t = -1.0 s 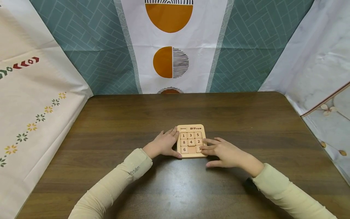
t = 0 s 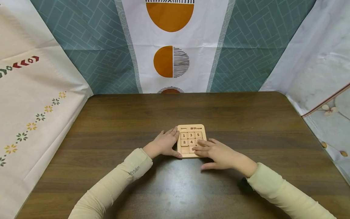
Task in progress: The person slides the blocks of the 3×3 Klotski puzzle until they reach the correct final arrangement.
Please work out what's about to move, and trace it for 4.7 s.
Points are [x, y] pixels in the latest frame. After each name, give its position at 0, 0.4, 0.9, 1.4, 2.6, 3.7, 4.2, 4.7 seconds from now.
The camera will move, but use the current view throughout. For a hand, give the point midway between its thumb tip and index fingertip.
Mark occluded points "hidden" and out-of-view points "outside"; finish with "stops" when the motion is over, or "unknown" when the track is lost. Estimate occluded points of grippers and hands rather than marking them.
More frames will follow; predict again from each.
wooden number 2 tile: [199, 142] [199, 142] [199, 142] hidden [199, 142] [192, 142] stops
wooden number 4 tile: [191, 142] [191, 142] [191, 142] [191, 142] [184, 142] stops
wooden number 8 tile: [184, 142] [184, 143] [185, 146] [185, 149] stops
right hand: [195, 161] [185, 154] unknown

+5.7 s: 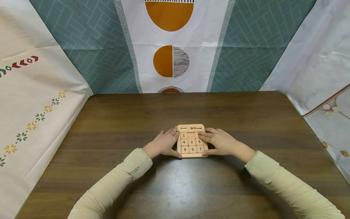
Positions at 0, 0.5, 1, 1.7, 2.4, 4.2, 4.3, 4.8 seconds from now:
wooden number 5 tile: [199, 142] [199, 142] [199, 142] [199, 142] [198, 142] [192, 142] stops
right hand: [198, 145] [195, 152] [193, 150] [198, 147] [200, 150] unknown

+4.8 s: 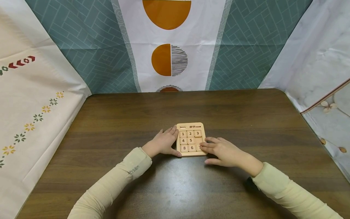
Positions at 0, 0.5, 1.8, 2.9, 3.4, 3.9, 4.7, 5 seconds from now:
wooden number 5 tile: [191, 141] [191, 140] [198, 140] hidden hidden hidden hidden hidden
wooden number 6 tile: [192, 148] [192, 148] [192, 148] [192, 145] [191, 140] stops
wooden number 8 tile: [184, 148] [184, 148] [184, 148] [184, 148] [185, 148] [192, 148] hidden hidden
right hand: [200, 155] [193, 150] [196, 149] [193, 154] [187, 157] [190, 159] [185, 151] [185, 155]

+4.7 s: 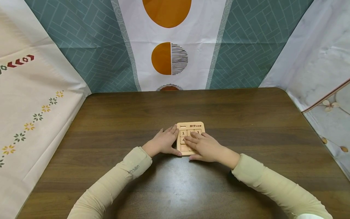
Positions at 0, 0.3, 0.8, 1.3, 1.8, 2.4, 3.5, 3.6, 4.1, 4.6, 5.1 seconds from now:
wooden number 4 tile: [184, 140] [184, 144] [184, 147] stops
wooden number 5 tile: hidden hidden hidden hidden hidden [199, 140] [191, 140] stops
wooden number 6 tile: [191, 140] [191, 140] [191, 140] [191, 140] [184, 140] stops
wooden number 7 tile: [200, 147] [200, 147] [200, 147] [200, 147] [200, 147] [200, 147] [200, 147] [200, 147] [199, 140] stops
wooden number 8 tile: hidden hidden hidden [192, 147] [192, 147] [192, 147] [192, 147] [192, 147] [192, 147] [195, 148] [200, 147]
right hand: [185, 150] [185, 154] [188, 155] [189, 149] [182, 150] [198, 149] [199, 153] [200, 152] [196, 150] [195, 157] [197, 154]

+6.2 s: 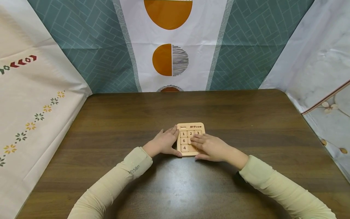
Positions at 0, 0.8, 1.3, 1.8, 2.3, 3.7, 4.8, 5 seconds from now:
wooden number 4 tile: [185, 148] [185, 148] [185, 148] [185, 148] [184, 143] [184, 140] stops
wooden number 6 tile: [184, 141] [184, 141] [191, 141] stops
wooden number 7 tile: [199, 140] [199, 140] [199, 140] [199, 140] [199, 140] [199, 140] [200, 148] [200, 147]
right hand: [191, 151] [186, 148] [191, 150] [192, 149] [187, 152] [197, 152] [201, 157] [198, 152]

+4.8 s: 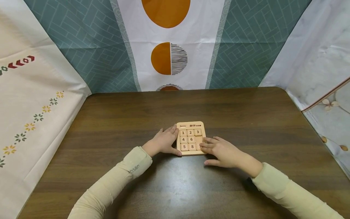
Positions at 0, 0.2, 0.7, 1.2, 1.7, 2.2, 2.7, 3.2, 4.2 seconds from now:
wooden number 6 tile: [191, 139] [191, 139] [198, 139] hidden hidden hidden hidden hidden hidden
wooden number 8 tile: [192, 147] [192, 147] [192, 147] [192, 147] [192, 147] [192, 147] [192, 146] [191, 139] hidden
right hand: [200, 156] [198, 151] [199, 148] [189, 147] [191, 151] [192, 150] [193, 153] [188, 153] [186, 157]

